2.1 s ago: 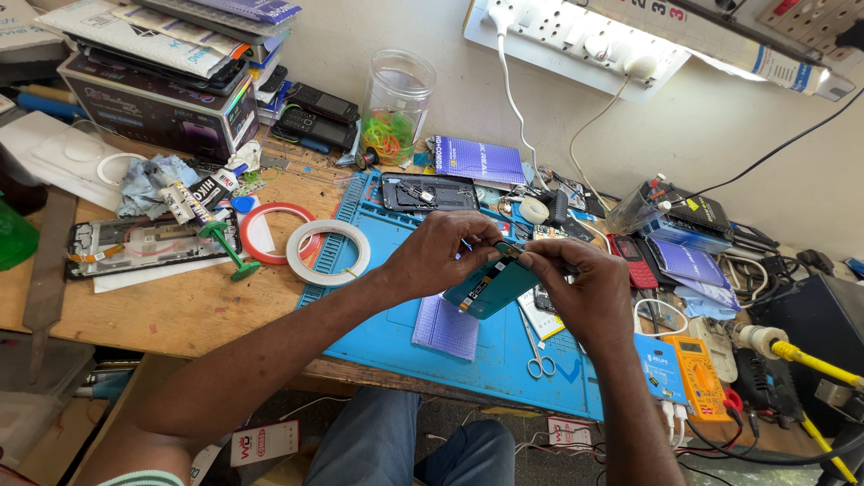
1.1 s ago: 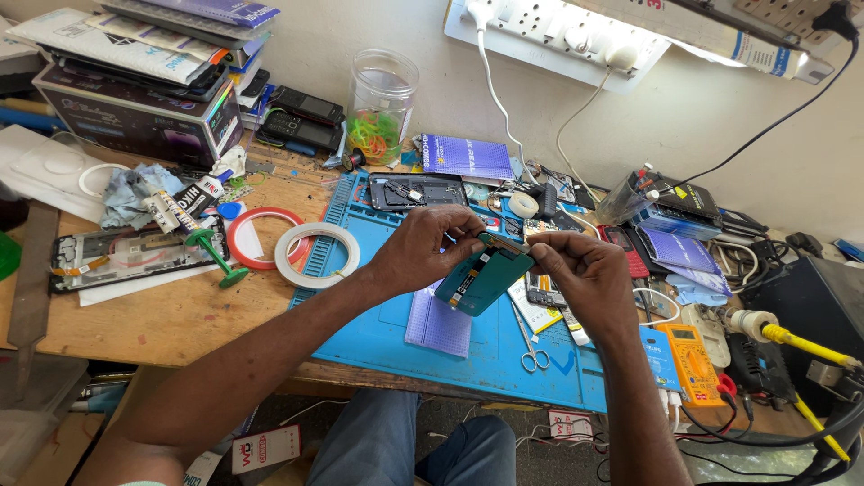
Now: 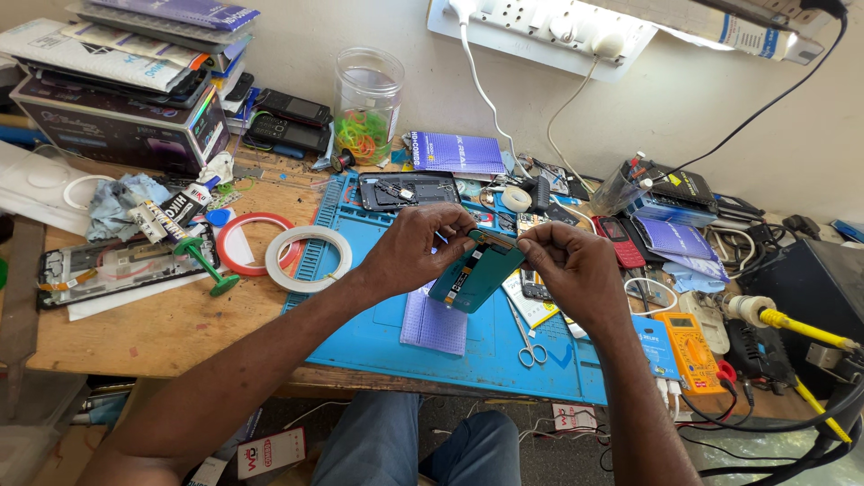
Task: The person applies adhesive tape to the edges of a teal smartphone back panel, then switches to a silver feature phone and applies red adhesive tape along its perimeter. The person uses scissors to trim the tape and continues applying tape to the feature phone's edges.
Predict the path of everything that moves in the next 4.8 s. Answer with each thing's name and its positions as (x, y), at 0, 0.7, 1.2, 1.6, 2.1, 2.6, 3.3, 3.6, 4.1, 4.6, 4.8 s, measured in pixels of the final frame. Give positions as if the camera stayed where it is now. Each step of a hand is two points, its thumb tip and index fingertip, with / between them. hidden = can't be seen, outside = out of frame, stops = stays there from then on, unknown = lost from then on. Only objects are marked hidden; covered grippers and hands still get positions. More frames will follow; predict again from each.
left hand: (472, 245)/(473, 232) (500, 249)/(498, 233) (502, 249)/(499, 236) (501, 249)/(497, 236) (507, 234)/(497, 237) (510, 236)/(497, 237) (500, 248)/(496, 233) (497, 254)/(493, 236) (492, 241)/(495, 237) (492, 236)/(490, 238) (492, 237)/(488, 238)

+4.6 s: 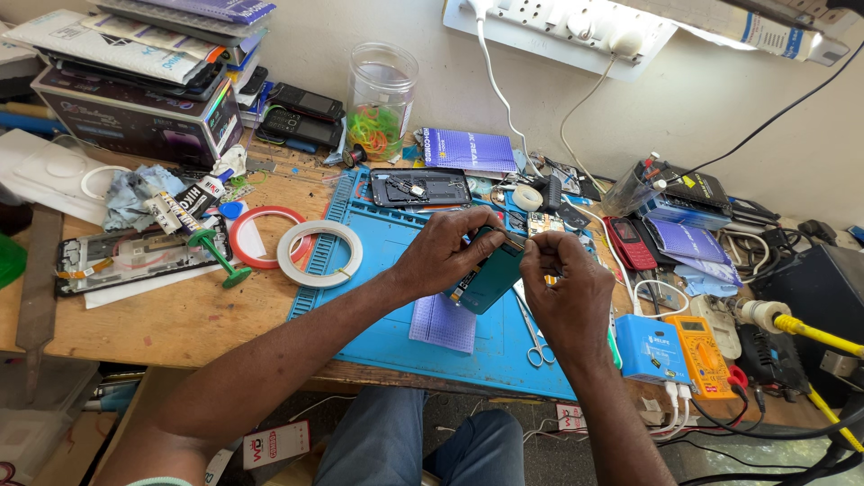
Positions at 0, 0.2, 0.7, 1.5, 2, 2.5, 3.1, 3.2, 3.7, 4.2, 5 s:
teal smartphone panel: (486, 275) (485, 276) (487, 276) (488, 273) (491, 273) (491, 275) (494, 275) (495, 274) (497, 276) (496, 275) (464, 297)
small clear strip of adhesive tape: (516, 242) (515, 242) (518, 243) (512, 240) (515, 242) (516, 243) (518, 245) (519, 244) (521, 250) (521, 247) (548, 244)
left hand: (503, 236)/(501, 238) (503, 237)/(499, 238) (503, 236)/(499, 237) (504, 245)/(506, 231) (505, 246)/(503, 232) (504, 247)/(505, 233) (505, 247)/(506, 237) (506, 247)/(506, 237) (508, 252)/(509, 241) (508, 253)/(511, 239) (487, 254)/(480, 227)
right hand: (526, 245)/(534, 244) (527, 246)/(535, 245) (526, 256)/(528, 232) (523, 249)/(526, 240) (532, 249)/(536, 244) (531, 254)/(538, 244) (541, 255)/(539, 249) (540, 253)/(539, 248) (541, 258)/(542, 255) (542, 256)/(542, 252) (565, 253)/(555, 248)

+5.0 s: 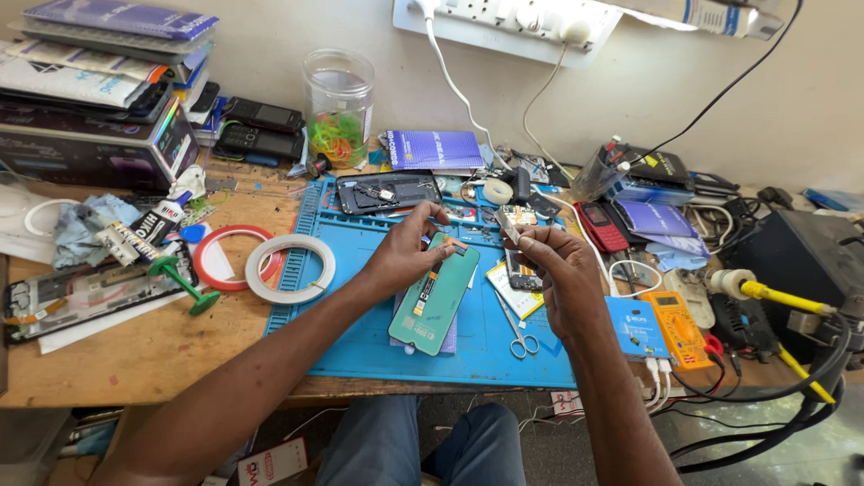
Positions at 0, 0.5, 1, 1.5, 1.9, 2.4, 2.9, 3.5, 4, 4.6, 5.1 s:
small clear strip of adhesive tape: (510, 234) (478, 250) (476, 243) (475, 243) (467, 234) (472, 237) (470, 246) (462, 270) (460, 248) stops
left hand: (454, 249)/(445, 223) (452, 228)/(453, 237) (460, 229)/(458, 234) (465, 237)/(460, 240) (453, 222)/(452, 230) (446, 215)/(451, 220) (466, 231)/(467, 231) (470, 255)/(465, 251) (459, 227)/(460, 231) stops
right hand: (528, 240)/(518, 237) (495, 262)/(491, 261) (509, 253)/(495, 251) (490, 257)/(488, 254) (482, 251)/(481, 243) (500, 242)/(497, 240) (487, 250)/(486, 246) (478, 271)/(479, 262) (470, 264)/(464, 261) stops

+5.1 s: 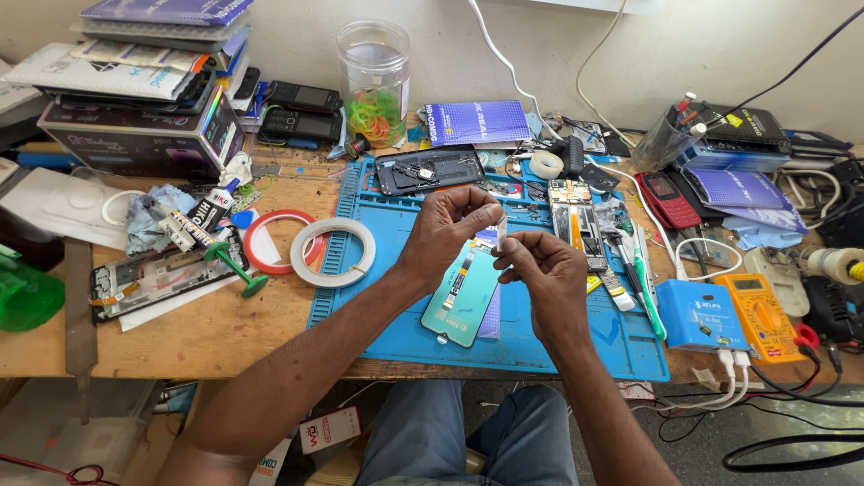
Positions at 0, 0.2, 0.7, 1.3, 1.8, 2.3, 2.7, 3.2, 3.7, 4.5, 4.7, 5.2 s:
teal smartphone panel: (463, 294) (463, 294) (463, 282) (463, 279) (490, 239) (506, 238) (506, 241) (501, 239) stops
small clear strip of adhesive tape: (502, 229) (509, 236) (516, 251) (528, 258) (529, 241) (532, 218) (528, 220) (526, 217) (524, 220) stops
left hand: (498, 211)/(500, 216) (485, 208)/(497, 227) (469, 238)/(448, 251) (467, 230)/(462, 210) (486, 217)/(489, 199) (502, 230)/(508, 214) stops
right hand: (509, 246)/(502, 244) (516, 249)/(508, 250) (520, 275)/(509, 267) (528, 274)/(517, 269) (580, 255)/(576, 245) (556, 228)/(556, 215) (550, 226)/(553, 215) (542, 227)/(546, 223) (542, 229)/(544, 219) (537, 229)/(549, 225) stops

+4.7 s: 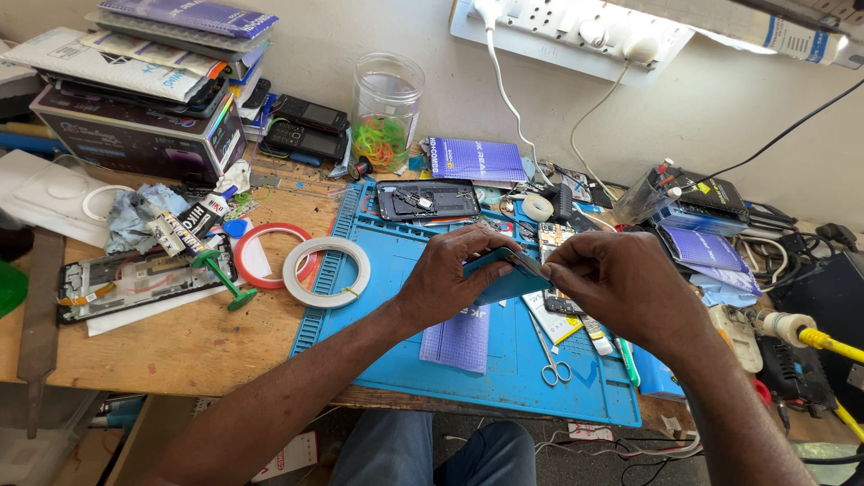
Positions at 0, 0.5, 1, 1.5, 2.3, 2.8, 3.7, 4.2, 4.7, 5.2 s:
left hand: (510, 269)/(518, 249) (509, 271)/(517, 249) (508, 271)/(519, 247) (507, 271)/(518, 247) (512, 274)/(521, 236) (512, 273)/(523, 246) (510, 270)/(522, 236) (509, 271)/(521, 231) (507, 269)/(518, 228) (507, 266)/(514, 225)

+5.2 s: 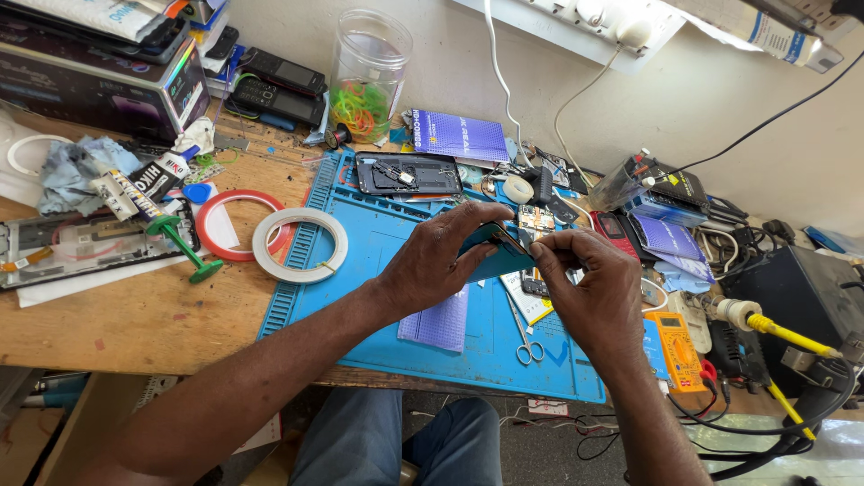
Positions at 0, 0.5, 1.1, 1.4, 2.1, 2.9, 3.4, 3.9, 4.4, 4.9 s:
teal smartphone panel: (495, 254) (494, 253) (490, 254) (488, 253) (486, 252) (487, 254) (479, 262) stops
small clear strip of adhesive tape: (517, 240) (516, 241) (515, 239) (514, 237) (511, 238) (510, 238) (507, 238) (501, 230) hidden hidden
left hand: (496, 250)/(507, 208) (493, 250)/(504, 210) (493, 247)/(500, 205) (492, 248)/(499, 205) (491, 245)/(497, 205) (492, 246)/(499, 207) (493, 232)/(493, 221) (489, 223)/(490, 213) (494, 231)/(496, 217) (497, 231)/(497, 220)
right hand: (535, 249)/(542, 246) (533, 248)/(540, 245) (535, 253)/(540, 249) (533, 250)/(538, 247) (525, 248)/(534, 245) (522, 251)/(532, 244) (518, 250)/(526, 241) (510, 241)/(516, 225) (507, 225)/(513, 219) (511, 226)/(516, 219)

